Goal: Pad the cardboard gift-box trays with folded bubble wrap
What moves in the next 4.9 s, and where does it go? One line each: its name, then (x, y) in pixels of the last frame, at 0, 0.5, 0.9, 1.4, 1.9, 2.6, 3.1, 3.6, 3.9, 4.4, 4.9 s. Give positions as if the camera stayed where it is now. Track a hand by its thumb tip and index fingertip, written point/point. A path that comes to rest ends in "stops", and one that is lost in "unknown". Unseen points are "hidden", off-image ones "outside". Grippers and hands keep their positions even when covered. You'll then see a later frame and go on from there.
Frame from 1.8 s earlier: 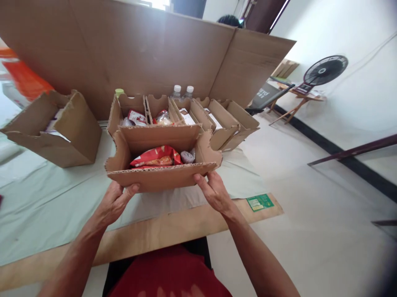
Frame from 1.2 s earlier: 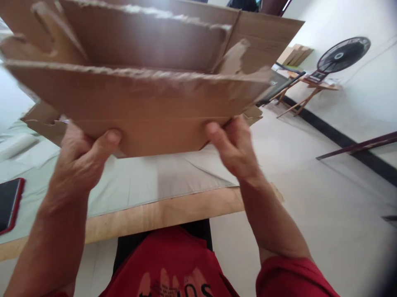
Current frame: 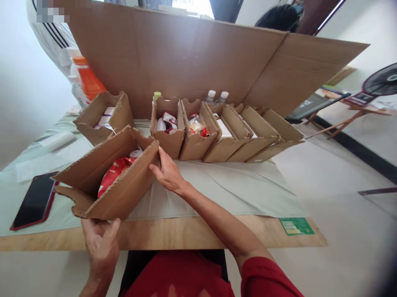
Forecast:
cardboard tray with red snack bag: (112, 177) (111, 167) (129, 146) (138, 125) (135, 120) stops
cardboard tray with tissue packs: (105, 118) (105, 118) (105, 118) (105, 118) (105, 118) (74, 171) (144, 199) (161, 156) (156, 161) stops
bubble wrap sheet: (74, 150) (74, 150) (74, 150) (74, 150) (74, 150) (74, 150) (74, 150) (74, 150) (74, 150) (83, 141) (97, 195)
left hand: (114, 212)/(95, 197) (127, 216)/(99, 196) (150, 191)/(122, 175) (155, 158)/(141, 150) (134, 212)/(137, 203) (77, 218)/(52, 210) (125, 223)/(116, 219) (142, 189)/(135, 173) (138, 221)/(141, 201) (83, 150)/(79, 153) (124, 203)/(123, 214)
right hand: (149, 166)/(154, 146) (137, 158)/(145, 141) (156, 166)/(153, 160) (157, 168)/(153, 166) (114, 148)/(108, 130) (130, 182)/(125, 191) (187, 222)/(189, 186) (186, 187)/(188, 175) (190, 206)/(183, 194) (197, 221)/(188, 213) (150, 245)/(152, 205)

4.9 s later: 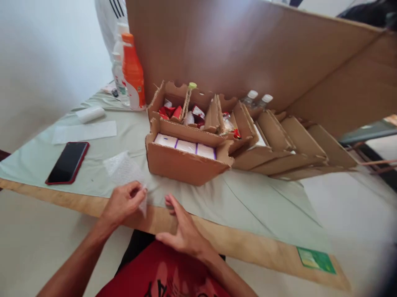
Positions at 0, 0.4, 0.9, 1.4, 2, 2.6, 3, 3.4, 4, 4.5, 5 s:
cardboard tray with tissue packs: (187, 155) (187, 155) (187, 155) (187, 155) (187, 155) (187, 155) (187, 155) (175, 160) (170, 154) (173, 151) (173, 151)
bubble wrap sheet: (126, 175) (189, 202) (190, 203) (187, 202) (188, 200) (184, 200) (182, 212) (177, 210) (182, 212) stops
left hand: (145, 188)/(141, 197) (165, 205)/(166, 203) (173, 210)/(175, 202) (164, 199)/(164, 197) (163, 220)/(169, 211) (163, 210)/(163, 213) (160, 224)/(162, 222) (164, 225)/(164, 227) (161, 174)/(152, 164) (170, 209)/(180, 200) (154, 211)/(159, 200)
right hand: (161, 234)/(169, 196) (213, 202)/(213, 187) (186, 220)/(184, 205) (202, 204)/(197, 201) (191, 226)/(188, 210) (190, 216)/(187, 218) (194, 229)/(195, 229) (197, 181)/(207, 168) (230, 174)/(232, 167) (202, 216)/(195, 207) (238, 231)/(231, 222)

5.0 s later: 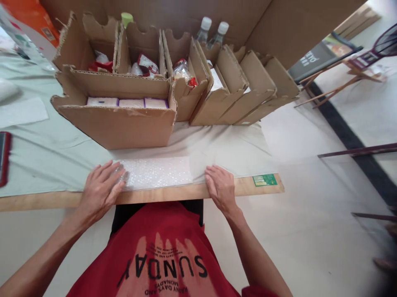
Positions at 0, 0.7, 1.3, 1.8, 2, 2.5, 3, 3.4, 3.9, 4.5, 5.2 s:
bubble wrap sheet: (155, 172) (151, 170) (154, 170) (155, 174) (192, 180) (197, 168) (196, 159) (195, 159) (194, 158) (194, 158) (186, 178)
left hand: (120, 182)/(125, 171) (108, 181)/(117, 179) (126, 179)/(131, 172) (124, 176)/(123, 176) (164, 168)/(170, 159) (178, 199)/(198, 186) (184, 174)/(186, 164) (186, 179)/(191, 175) (189, 175)/(193, 166) (183, 166)/(179, 162) (190, 185)/(190, 179)
right hand: (204, 175)/(199, 169) (195, 177)/(186, 176) (179, 173)/(175, 166) (184, 172)/(184, 171) (209, 188)/(212, 178) (208, 191)/(202, 187) (209, 189)/(207, 180) (203, 178)/(198, 175) (202, 174)/(198, 169) (201, 164)/(196, 159) (194, 173)/(194, 173)

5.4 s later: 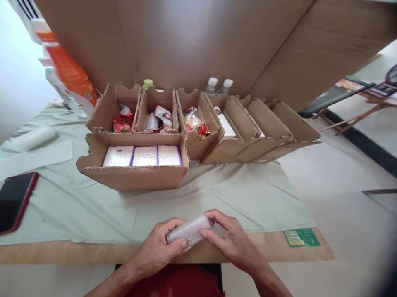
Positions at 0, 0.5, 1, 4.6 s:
bubble wrap sheet: (190, 231) (172, 219) (155, 219) (137, 152)
left hand: (187, 243)/(190, 236) (176, 234)/(165, 196) (123, 225)/(121, 202) (108, 177)/(104, 159)
right hand: (202, 229)/(204, 226) (170, 225)/(169, 202) (176, 205)/(178, 199) (169, 177)/(181, 148)

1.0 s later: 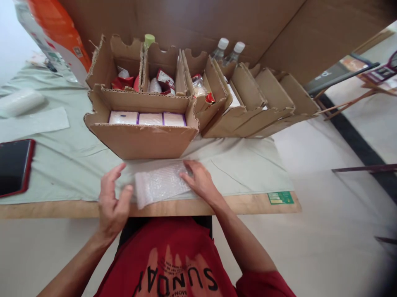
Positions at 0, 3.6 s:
bubble wrap sheet: (163, 183) (146, 117)
left hand: (136, 184)/(133, 164) (118, 141)/(110, 124)
right hand: (183, 171)/(184, 166) (179, 143)/(191, 116)

